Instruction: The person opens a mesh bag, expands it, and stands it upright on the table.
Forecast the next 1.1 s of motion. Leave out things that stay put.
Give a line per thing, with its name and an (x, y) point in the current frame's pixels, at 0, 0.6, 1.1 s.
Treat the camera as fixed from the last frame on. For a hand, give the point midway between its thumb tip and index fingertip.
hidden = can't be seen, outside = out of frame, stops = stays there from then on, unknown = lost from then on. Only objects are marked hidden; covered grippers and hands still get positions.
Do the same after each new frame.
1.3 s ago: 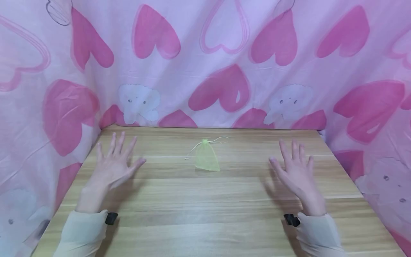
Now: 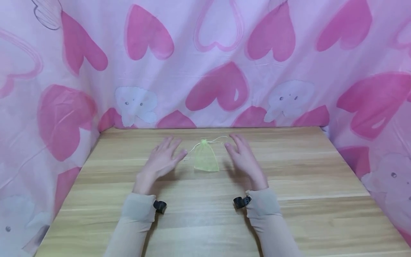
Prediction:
left hand: (184, 145) (193, 146) (197, 153)
right hand: (229, 139) (216, 139) (212, 146)

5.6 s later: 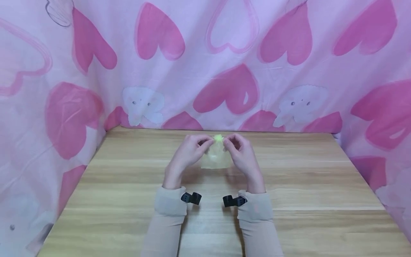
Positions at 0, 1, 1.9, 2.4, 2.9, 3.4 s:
right hand: (225, 141) (229, 140) (231, 137) stops

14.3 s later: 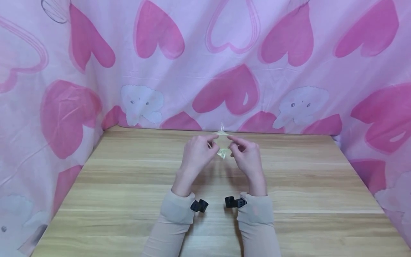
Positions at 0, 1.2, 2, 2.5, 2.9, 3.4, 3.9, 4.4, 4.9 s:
yellow mesh drawstring bag: (223, 144) (220, 146) (223, 151) (221, 150) (225, 148) (218, 155) (217, 162) (216, 157) (219, 153)
left hand: (217, 141) (216, 143) (217, 151) (216, 149) (219, 148) (219, 148) (217, 144) (213, 137) (199, 128)

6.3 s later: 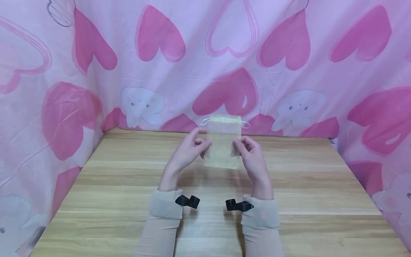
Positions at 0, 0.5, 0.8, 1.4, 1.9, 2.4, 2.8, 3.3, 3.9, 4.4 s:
yellow mesh drawstring bag: (223, 142) (230, 142) (231, 148) (225, 146) (220, 146) (221, 158) (218, 160) (217, 160) (220, 156) (218, 159)
left hand: (211, 138) (217, 140) (217, 143) (215, 143) (212, 140) (223, 147) (226, 146) (225, 146) stops
right hand: (235, 142) (242, 139) (242, 139) (238, 144) (230, 143) (221, 152) (219, 154) (220, 153) (225, 144) (229, 145)

